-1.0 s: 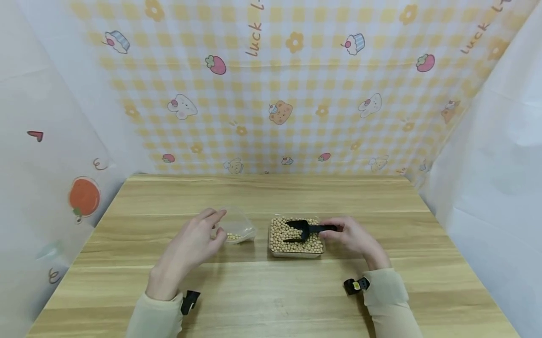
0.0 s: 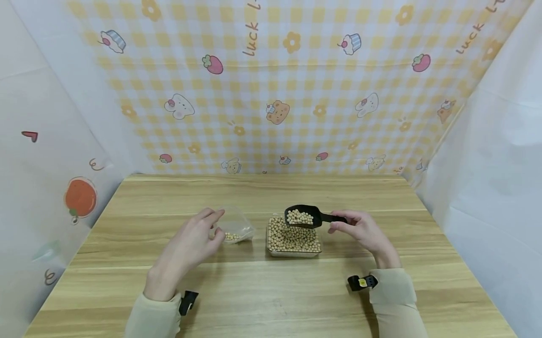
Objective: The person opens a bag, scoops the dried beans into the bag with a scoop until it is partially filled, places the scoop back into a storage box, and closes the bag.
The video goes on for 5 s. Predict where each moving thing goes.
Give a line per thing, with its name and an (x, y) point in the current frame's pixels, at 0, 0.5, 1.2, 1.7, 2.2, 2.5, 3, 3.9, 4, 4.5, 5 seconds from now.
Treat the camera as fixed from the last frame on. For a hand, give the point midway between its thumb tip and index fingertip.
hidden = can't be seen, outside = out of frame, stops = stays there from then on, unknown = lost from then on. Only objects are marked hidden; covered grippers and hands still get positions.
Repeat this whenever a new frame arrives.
black plastic scoop: (309, 217) (283, 214) (253, 217) (250, 217) (249, 219) (251, 212) (284, 210) (325, 222) (323, 223) (315, 226) (308, 230)
right hand: (329, 222) (305, 218) (274, 215) (268, 213) (267, 214) (272, 208) (305, 209) (341, 223) (339, 223) (331, 228) (324, 233)

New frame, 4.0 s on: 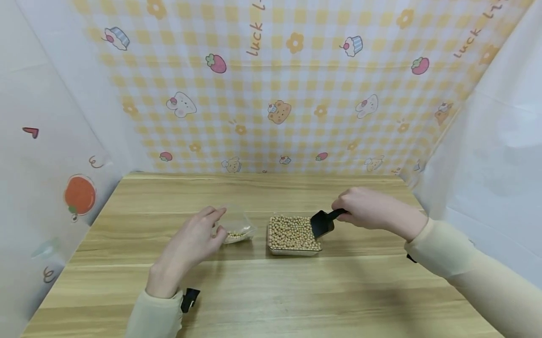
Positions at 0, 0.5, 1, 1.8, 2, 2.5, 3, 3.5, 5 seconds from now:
black plastic scoop: (324, 222) (316, 225) (309, 228) (306, 225) (310, 222) (310, 210) (286, 198) (264, 200) (244, 206)
right hand: (340, 221) (331, 227) (324, 232) (325, 229) (329, 226) (331, 218) (309, 205) (287, 206) (263, 209)

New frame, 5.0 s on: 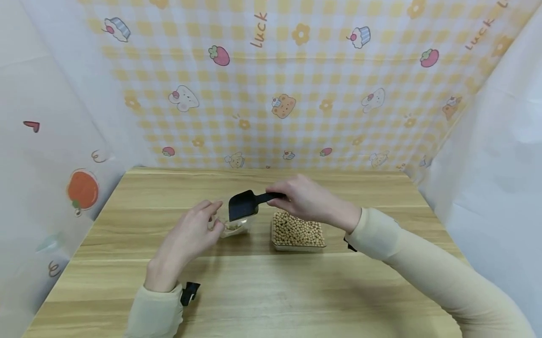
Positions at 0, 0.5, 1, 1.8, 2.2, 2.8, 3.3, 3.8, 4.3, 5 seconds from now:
black plastic scoop: (248, 203) (259, 200) (324, 206) (331, 219) (324, 223) (318, 225) (314, 228) (311, 228) (312, 227) (310, 223)
right hand: (268, 205) (281, 198) (344, 207) (347, 219) (339, 224) (332, 227) (328, 231) stops

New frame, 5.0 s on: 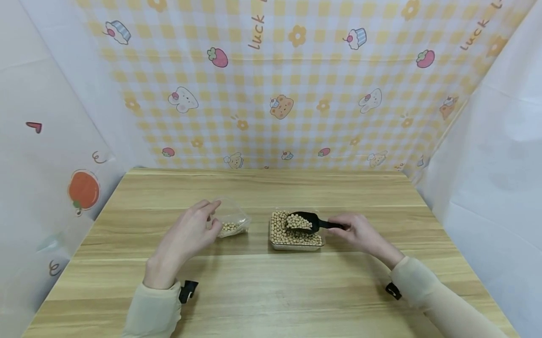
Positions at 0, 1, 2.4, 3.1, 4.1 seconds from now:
black plastic scoop: (308, 223) (285, 206) (249, 204) (246, 203) (242, 206)
right hand: (325, 229) (307, 212) (272, 211) (270, 210) (264, 207)

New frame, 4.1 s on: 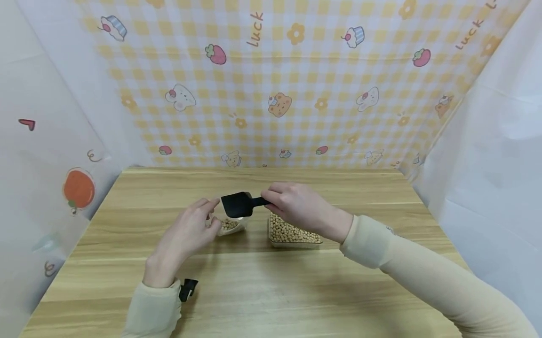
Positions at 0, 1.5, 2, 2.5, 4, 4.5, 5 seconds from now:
black plastic scoop: (242, 204) (316, 220) (313, 223) (309, 225) (312, 211) (297, 194) (258, 195)
right hand: (264, 205) (333, 222) (328, 228) (322, 228) (331, 216) (318, 200) (281, 197)

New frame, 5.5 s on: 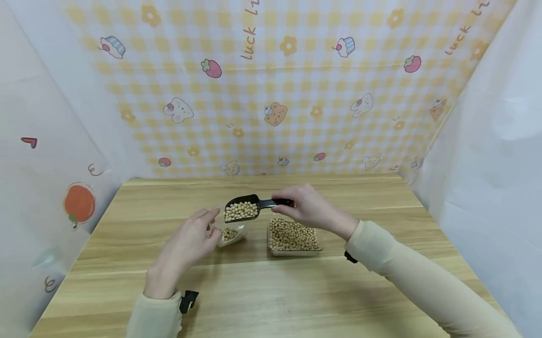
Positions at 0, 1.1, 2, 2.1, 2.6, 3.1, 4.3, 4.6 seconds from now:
black plastic scoop: (248, 207) (246, 205) (273, 194) (285, 196) (324, 219) (319, 226) (306, 230) (303, 229)
right hand: (268, 208) (267, 207) (295, 197) (307, 198) (341, 219) (336, 225) (320, 234) (319, 234)

